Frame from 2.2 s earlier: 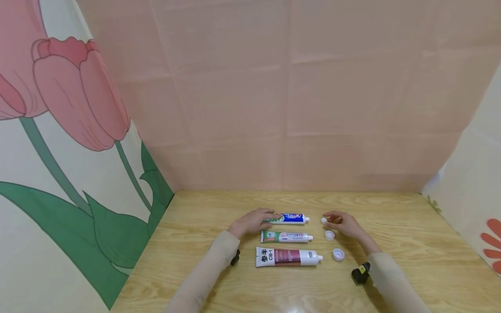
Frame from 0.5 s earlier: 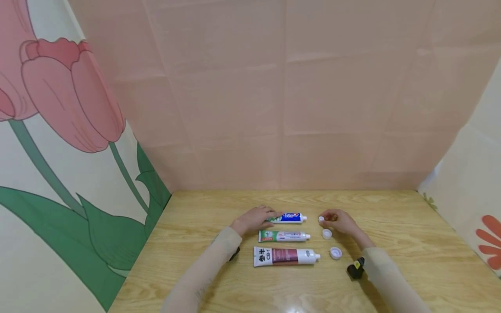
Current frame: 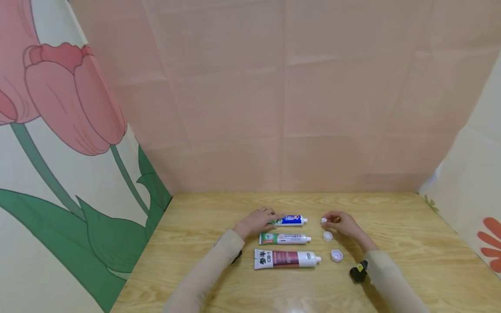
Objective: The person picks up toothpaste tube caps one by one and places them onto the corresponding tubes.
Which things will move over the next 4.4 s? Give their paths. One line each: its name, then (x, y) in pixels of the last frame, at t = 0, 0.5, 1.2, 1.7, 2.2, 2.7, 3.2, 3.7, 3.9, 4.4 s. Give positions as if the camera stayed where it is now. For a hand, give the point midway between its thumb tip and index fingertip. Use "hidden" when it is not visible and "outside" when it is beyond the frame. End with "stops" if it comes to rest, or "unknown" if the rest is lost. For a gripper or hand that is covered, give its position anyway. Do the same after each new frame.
small white toothpaste cap: (324, 220) (327, 219) (327, 225) (327, 234) (327, 225) (327, 219) (326, 216) (323, 224) stops
right hand: (333, 222) (336, 221) (337, 227) (338, 237) (338, 229) (336, 221) (334, 218) (333, 226) stops

